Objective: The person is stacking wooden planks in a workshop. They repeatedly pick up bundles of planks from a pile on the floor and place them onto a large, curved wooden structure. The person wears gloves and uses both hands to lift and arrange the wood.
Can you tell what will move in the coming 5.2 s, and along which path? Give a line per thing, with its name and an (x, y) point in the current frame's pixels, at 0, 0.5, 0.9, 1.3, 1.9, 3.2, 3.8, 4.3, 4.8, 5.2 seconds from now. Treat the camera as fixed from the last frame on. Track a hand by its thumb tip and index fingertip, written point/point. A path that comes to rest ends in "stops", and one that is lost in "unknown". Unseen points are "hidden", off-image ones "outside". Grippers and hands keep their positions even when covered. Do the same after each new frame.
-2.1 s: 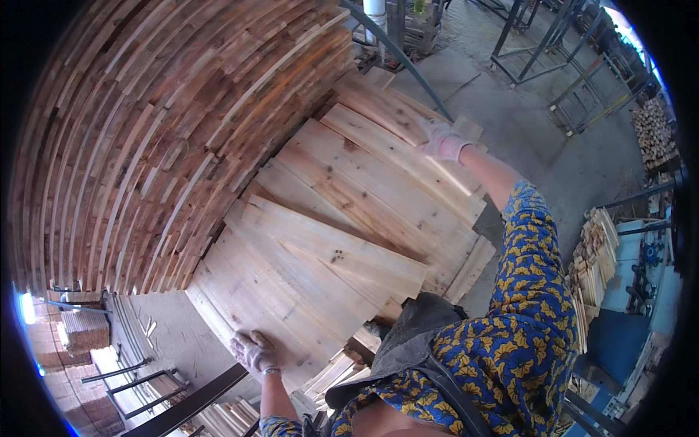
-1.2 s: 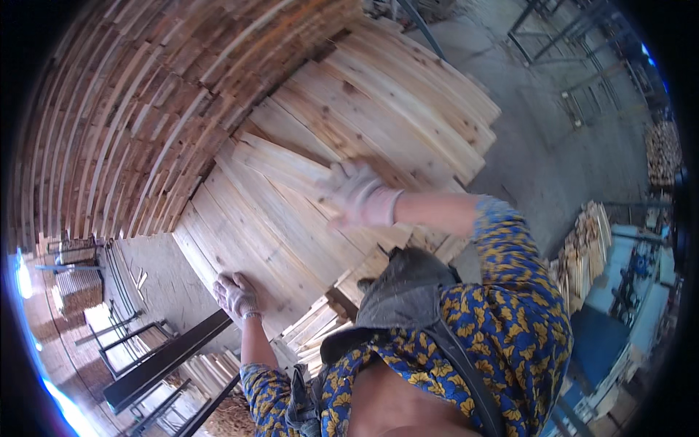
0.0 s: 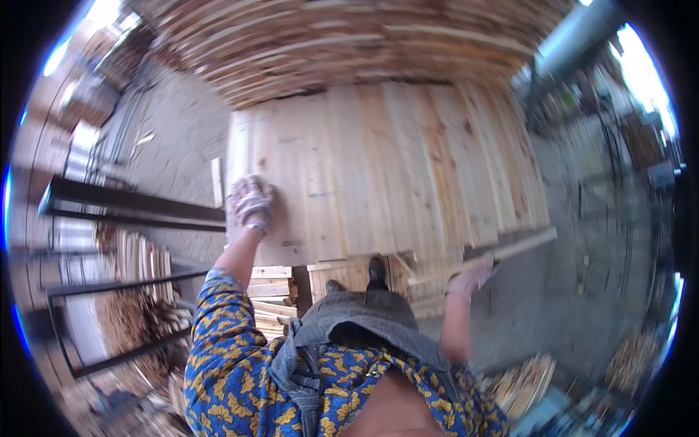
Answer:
pale wooden plank with knot cluster: (486, 259) (482, 247) (280, 268) (292, 254) (300, 258) (255, 349) (295, 374) (296, 343) (290, 342) (294, 337)
left hand: (269, 186)/(249, 176) (312, 206)/(300, 196) (320, 276)/(322, 260) (300, 232)/(309, 227) (272, 247)/(292, 245) (264, 338)/(266, 332) (282, 376)/(290, 372) (292, 348)/(298, 336) (287, 341)/(297, 331) (291, 336)/(300, 326)
right hand: (484, 250)/(491, 248) (477, 244)/(494, 236) (339, 300)/(319, 270) (390, 272)/(382, 244) (482, 257)/(468, 262) (291, 349)/(278, 327) (305, 297)/(316, 288) (289, 308)/(294, 296) (285, 320)/(285, 307) (276, 318)/(276, 301)

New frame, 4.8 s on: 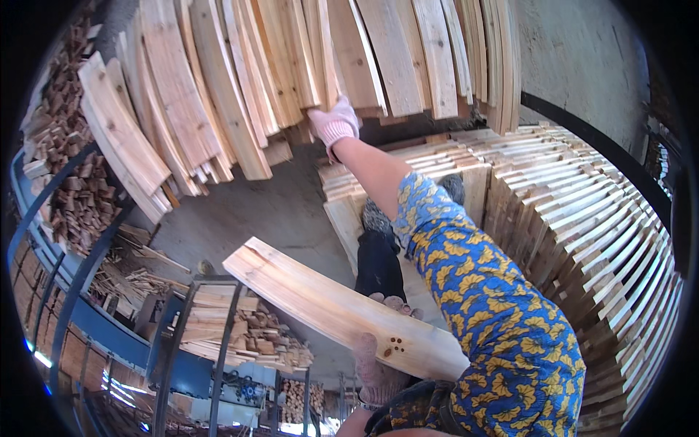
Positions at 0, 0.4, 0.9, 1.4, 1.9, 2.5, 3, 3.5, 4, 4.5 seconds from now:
pale wooden plank with knot cluster: (347, 315) (361, 304) (369, 308) (393, 364) hidden hidden hidden (634, 343) (639, 314) (644, 311)
long tan wooden plank: hidden hidden (336, 55) (466, 354) hidden hidden hidden (638, 325) (642, 296) (646, 291)
light brown wooden plank: hidden hidden (323, 44) outside hidden hidden hidden (534, 421) (535, 423) (576, 400)
yellowish wooden plank: (325, 49) (326, 29) (298, 27) hidden hidden hidden hidden outside outside (584, 431)
left hand: (364, 336)/(382, 297) (383, 326)/(393, 291) (367, 316)/(380, 290) (372, 398)/(410, 342) unknown
right hand: (313, 115)/(340, 100) (314, 95)/(352, 76) (331, 99)/(363, 85) outside/(546, 403) unknown

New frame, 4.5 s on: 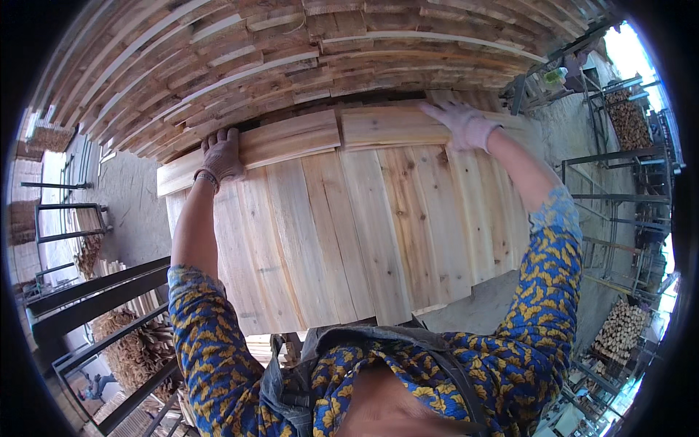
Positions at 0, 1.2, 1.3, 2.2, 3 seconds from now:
pale wooden plank with knot cluster: (251, 155) (244, 137) stops
long tan wooden plank: (251, 144) (291, 277) (288, 275) (289, 281) (286, 270)
yellowish wooden plank: (428, 122) (440, 196) (439, 195) (451, 250) hidden
left hand: (236, 165)/(233, 131) (293, 313)/(280, 276) (293, 312)/(278, 274) (287, 314)/(280, 278) (339, 365)/(330, 362)
right hand: (456, 146)/(426, 104) (473, 214)/(449, 178) (471, 213)/(447, 176) (475, 261)/(446, 239) (351, 331)/(342, 310)

